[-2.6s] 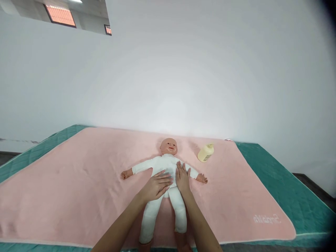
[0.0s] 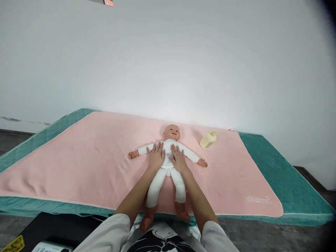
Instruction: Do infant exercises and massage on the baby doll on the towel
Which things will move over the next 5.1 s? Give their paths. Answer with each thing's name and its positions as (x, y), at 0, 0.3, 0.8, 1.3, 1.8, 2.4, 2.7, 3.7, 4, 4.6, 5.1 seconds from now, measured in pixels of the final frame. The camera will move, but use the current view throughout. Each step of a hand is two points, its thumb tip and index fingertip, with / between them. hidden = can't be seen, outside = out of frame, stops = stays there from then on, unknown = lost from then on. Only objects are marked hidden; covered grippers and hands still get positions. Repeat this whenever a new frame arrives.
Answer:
right hand: (169, 155)/(170, 146) (173, 152)/(177, 145) (175, 152)/(181, 147) (175, 152)/(181, 147) (179, 153)/(181, 147) (194, 162)/(190, 161) (193, 164)/(189, 163) (204, 160)/(200, 158) (207, 156)/(205, 154) (207, 156)/(203, 154) (206, 153)/(206, 151)

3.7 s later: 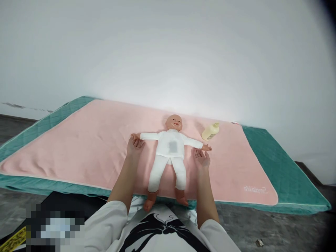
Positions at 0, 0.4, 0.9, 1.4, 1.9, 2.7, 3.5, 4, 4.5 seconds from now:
left hand: (133, 136)/(136, 138) (133, 134)/(134, 135) (133, 136)/(133, 135) (139, 134)/(135, 133) (171, 148)/(174, 145) (170, 154)/(173, 151) (133, 139)/(133, 138) (133, 140)/(134, 139) (143, 139)/(139, 135)
right hand: (204, 151)/(201, 149) (208, 147)/(206, 146) (208, 147)/(204, 145) (207, 144)/(208, 143) (179, 151)/(178, 144) (177, 156)/(174, 148) (206, 150)/(205, 146) (206, 150)/(205, 148) (201, 148)/(203, 144)

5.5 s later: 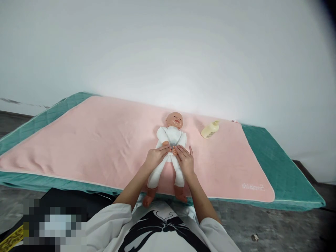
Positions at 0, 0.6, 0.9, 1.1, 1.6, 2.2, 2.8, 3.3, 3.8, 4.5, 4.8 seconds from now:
left hand: (167, 152)/(172, 149) (162, 147)/(163, 142) (148, 139)/(145, 133) (138, 135)/(136, 132) (135, 137)/(134, 136) (137, 137)/(133, 135) (162, 148)/(165, 142) (164, 150)/(170, 147) (167, 151)/(173, 149) (141, 134)/(136, 130) (136, 135)/(132, 134)
right hand: (176, 153)/(174, 147) (190, 149)/(191, 143) (203, 146)/(203, 145) (204, 148)/(202, 149) (204, 147)/(202, 149) (204, 148)/(202, 150) (191, 148)/(193, 144) (181, 154)/(180, 147) (180, 154)/(178, 149) (199, 147)/(201, 144) (204, 147)/(203, 147)

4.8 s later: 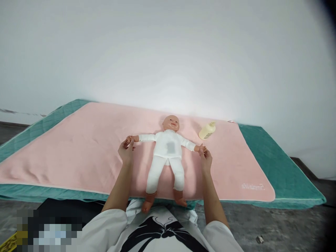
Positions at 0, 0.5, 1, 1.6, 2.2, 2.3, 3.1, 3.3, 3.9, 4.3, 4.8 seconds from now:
left hand: (133, 140)/(129, 139) (133, 140)/(130, 139) (144, 140)/(140, 135) (165, 155)/(169, 152) (167, 156)/(171, 154) (167, 156)/(171, 154) (162, 151)/(165, 146) (146, 140)/(144, 135) (129, 141)/(130, 140) (130, 141)/(130, 138) (146, 137)/(141, 130)
right hand: (201, 148)/(201, 149) (202, 149)/(201, 149) (198, 150)/(200, 144) (179, 159)/(175, 154) (175, 159)/(170, 154) (175, 159)/(170, 154) (181, 155)/(179, 149) (197, 147)/(200, 142) (204, 150)/(204, 149) (204, 150)/(203, 149) (192, 145)/(194, 140)

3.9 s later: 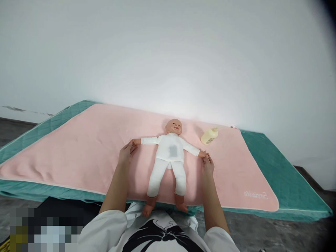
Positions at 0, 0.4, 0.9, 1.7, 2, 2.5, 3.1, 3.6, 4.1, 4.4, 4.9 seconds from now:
left hand: (133, 143)/(133, 141) (134, 143)/(133, 140) (150, 139)/(145, 133) (168, 154)/(173, 151) (169, 153)/(173, 151) (151, 140)/(149, 135) (134, 144)/(134, 141) (134, 142)/(134, 142) (142, 139)/(139, 137) (164, 150)/(163, 143) (170, 159)/(173, 153)
right hand: (206, 155)/(206, 154) (206, 155)/(205, 154) (194, 149)/(197, 145) (173, 162)/(168, 158) (173, 162)/(168, 157) (192, 153)/(194, 147) (205, 154)/(207, 153) (205, 155)/(206, 154) (200, 151)/(202, 147) (180, 160)/(177, 155) (175, 163)/(168, 160)

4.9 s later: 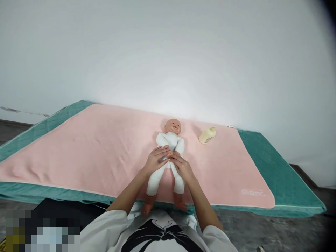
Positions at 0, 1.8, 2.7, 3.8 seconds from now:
left hand: (168, 158)/(171, 152) (132, 145)/(132, 144) (166, 153)/(168, 148) (166, 156)/(171, 152)
right hand: (174, 162)/(167, 159) (202, 154)/(203, 153) (175, 161)/(172, 156) (173, 164)/(169, 157)

